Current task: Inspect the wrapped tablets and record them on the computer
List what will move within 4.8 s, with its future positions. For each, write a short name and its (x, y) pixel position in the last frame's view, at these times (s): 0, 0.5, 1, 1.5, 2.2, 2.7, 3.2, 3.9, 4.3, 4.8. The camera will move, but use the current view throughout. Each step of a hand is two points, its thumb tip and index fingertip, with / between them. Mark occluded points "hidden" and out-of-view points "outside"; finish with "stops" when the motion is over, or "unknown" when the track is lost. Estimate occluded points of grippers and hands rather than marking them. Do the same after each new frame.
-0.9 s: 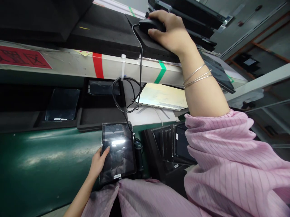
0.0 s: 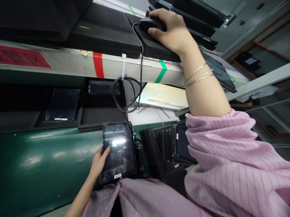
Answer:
right hand: (153, 34)/(149, 15) (153, 34)/(149, 14) (155, 35)/(149, 18) (155, 35)/(149, 16) (154, 34)/(149, 17) (154, 34)/(149, 17) (153, 34)/(150, 15) (154, 34)/(150, 15) (158, 33)/(153, 19) (158, 33)/(154, 18)

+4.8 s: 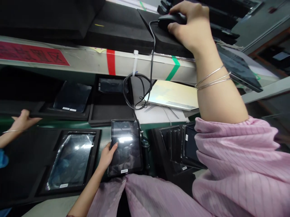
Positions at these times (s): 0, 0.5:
right hand: (173, 27)/(170, 11) (150, 125)/(145, 121)

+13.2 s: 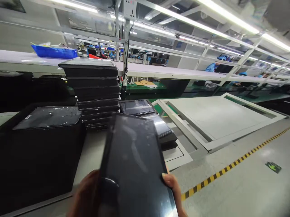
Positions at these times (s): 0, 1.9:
wrapped black tablet: (136, 169) (177, 125)
small stack of wrapped tablets: (137, 108) (149, 97)
left hand: (94, 184)/(106, 171) (134, 99)/(133, 101)
right hand: (162, 173)/(153, 154) (170, 141)/(168, 137)

